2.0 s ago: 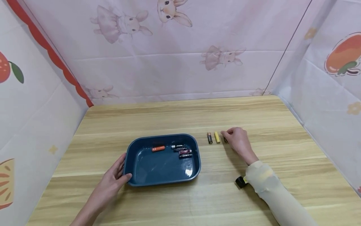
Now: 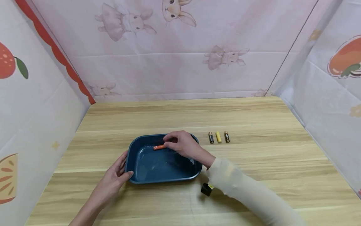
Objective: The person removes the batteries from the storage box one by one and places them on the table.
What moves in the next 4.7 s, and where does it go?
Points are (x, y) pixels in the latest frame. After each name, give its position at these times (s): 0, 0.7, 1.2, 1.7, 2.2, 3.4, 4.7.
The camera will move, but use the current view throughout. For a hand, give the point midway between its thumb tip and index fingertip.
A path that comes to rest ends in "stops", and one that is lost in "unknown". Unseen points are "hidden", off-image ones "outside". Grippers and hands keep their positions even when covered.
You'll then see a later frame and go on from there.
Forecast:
orange battery: (160, 148) (159, 150) (160, 153) (158, 140) (180, 129) (238, 131) (236, 137)
right hand: (162, 142) (157, 150) (158, 156) (157, 142) (177, 127) (234, 129) (231, 136)

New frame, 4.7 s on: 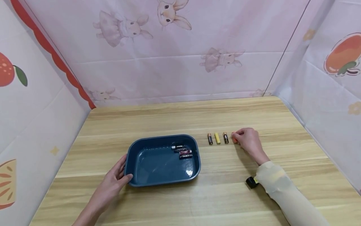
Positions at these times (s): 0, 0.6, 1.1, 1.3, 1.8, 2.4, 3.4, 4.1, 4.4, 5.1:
black battery: (186, 156) (186, 156) (186, 156) (186, 156) (186, 156) (186, 156) hidden (169, 154) (170, 149) (206, 129)
right hand: (230, 137) (230, 136) (232, 135) (232, 134) (231, 127) (194, 137) (180, 156) (167, 157) (166, 147) (206, 131)

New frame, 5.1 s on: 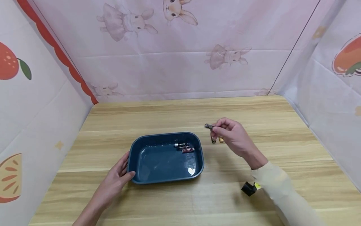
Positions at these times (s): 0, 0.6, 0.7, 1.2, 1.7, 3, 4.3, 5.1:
black battery: (210, 127) (245, 125) (247, 128) (247, 134) (246, 135) stops
right hand: (210, 129) (240, 125) (244, 128) (244, 135) (243, 136) (242, 136) (177, 141) (175, 147)

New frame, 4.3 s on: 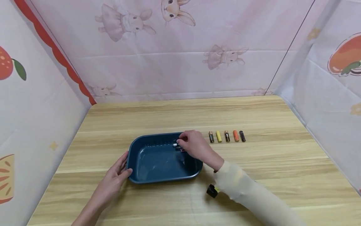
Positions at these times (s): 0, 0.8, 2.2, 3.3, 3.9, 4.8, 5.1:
black and silver battery: (177, 144) (176, 146) (167, 135) (239, 110) (255, 122) (252, 133) (251, 134)
right hand: (176, 140) (174, 147) (162, 140) (232, 113) (250, 122) (248, 135) (247, 136)

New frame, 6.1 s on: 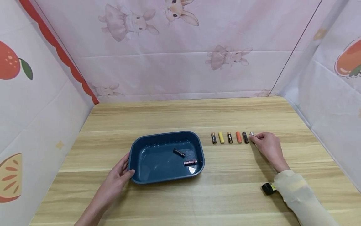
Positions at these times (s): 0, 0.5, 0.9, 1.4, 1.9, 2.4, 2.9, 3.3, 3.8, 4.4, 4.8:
black battery: (179, 153) (179, 153) (179, 153) (179, 153) (177, 152) (173, 152) (174, 148) (193, 133) (245, 123) (266, 132) (263, 137)
right hand: (249, 138) (251, 134) (226, 130) (178, 141) (174, 151) (170, 154) (170, 143) (193, 129) (244, 123) (265, 132) (261, 138)

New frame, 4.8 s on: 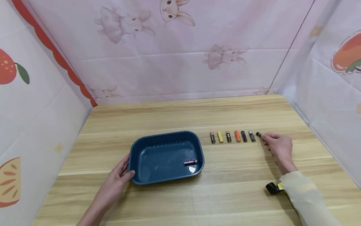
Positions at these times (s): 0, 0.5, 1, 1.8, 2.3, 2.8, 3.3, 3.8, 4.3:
right hand: (259, 136) (256, 137) (255, 137) (257, 136) (259, 129) (238, 122) (201, 137) (183, 150) (187, 162)

